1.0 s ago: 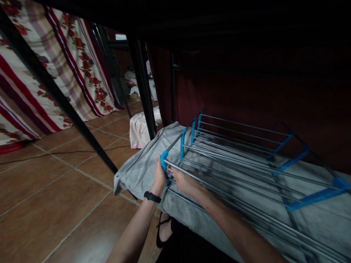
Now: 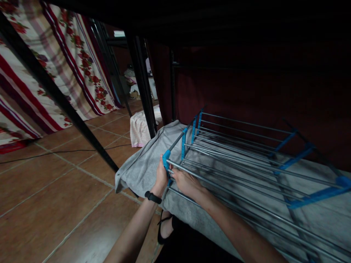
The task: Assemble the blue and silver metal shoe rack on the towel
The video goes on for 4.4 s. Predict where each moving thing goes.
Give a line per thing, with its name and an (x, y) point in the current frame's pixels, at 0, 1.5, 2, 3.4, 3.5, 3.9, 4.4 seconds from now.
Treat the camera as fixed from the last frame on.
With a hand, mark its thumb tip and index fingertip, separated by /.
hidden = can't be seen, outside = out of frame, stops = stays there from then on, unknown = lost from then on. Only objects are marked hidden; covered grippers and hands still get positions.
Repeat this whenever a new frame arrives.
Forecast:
left hand: (162, 155)/(169, 165) (165, 183)/(167, 179) (170, 189)/(171, 184) (170, 186)/(171, 185) stops
right hand: (173, 175)/(170, 171) (191, 207)/(187, 197) (194, 198)/(188, 195) (190, 196)/(187, 196) stops

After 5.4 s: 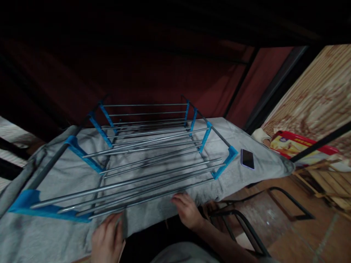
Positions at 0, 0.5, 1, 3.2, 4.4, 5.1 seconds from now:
silver metal rod: (155, 197) (155, 196) (152, 196) (149, 199) (147, 199) (146, 198)
left hand: (122, 226)/(124, 214) (183, 191)/(189, 186) (181, 190)/(187, 185) (178, 192)/(185, 186) (184, 191)/(190, 180) (195, 181)/(201, 177)
right hand: (179, 204)/(172, 201) (217, 178)/(214, 172) (216, 178)/(213, 174) (212, 179)/(210, 174) stops

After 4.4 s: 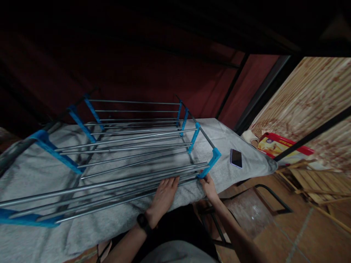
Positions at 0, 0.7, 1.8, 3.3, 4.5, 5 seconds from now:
blue and silver metal shoe rack: (134, 151) (135, 149) (136, 148) (135, 149) (134, 152) (140, 155)
left hand: (173, 190)/(180, 179) (184, 180)/(191, 176) (204, 176)/(204, 172) (201, 178)/(201, 178) (199, 191)/(206, 180) (204, 174)/(199, 174)
right hand: (200, 180)/(199, 172) (201, 179)/(199, 175) (201, 178)/(199, 174) (201, 180)/(198, 177) (205, 180)/(204, 168) (208, 171)/(208, 161)

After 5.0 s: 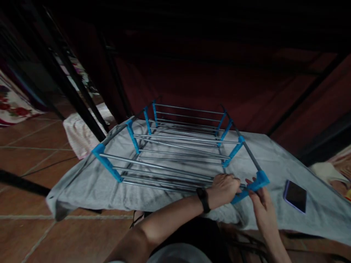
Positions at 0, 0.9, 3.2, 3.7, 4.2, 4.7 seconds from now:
left hand: (242, 192)/(235, 189) (247, 180)/(252, 179) (114, 173)/(112, 166) (113, 167)/(113, 165) (111, 165)/(112, 170) (112, 164)/(113, 172)
right hand: (248, 191)/(249, 180) (251, 184)/(252, 174) unknown

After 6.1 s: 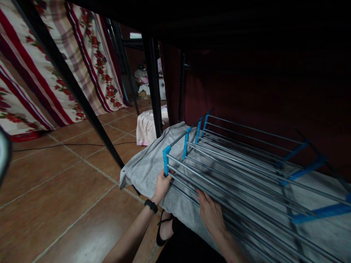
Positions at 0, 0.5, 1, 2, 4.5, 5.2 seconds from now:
left hand: (173, 174)/(172, 174) (173, 172)/(172, 175) (167, 186)/(171, 176) (168, 184)/(171, 178) (171, 186)/(174, 177) (171, 184)/(173, 175)
right hand: (204, 201)/(196, 191) (203, 200)/(197, 191) (199, 211)/(193, 200) (199, 203)/(193, 197) unknown

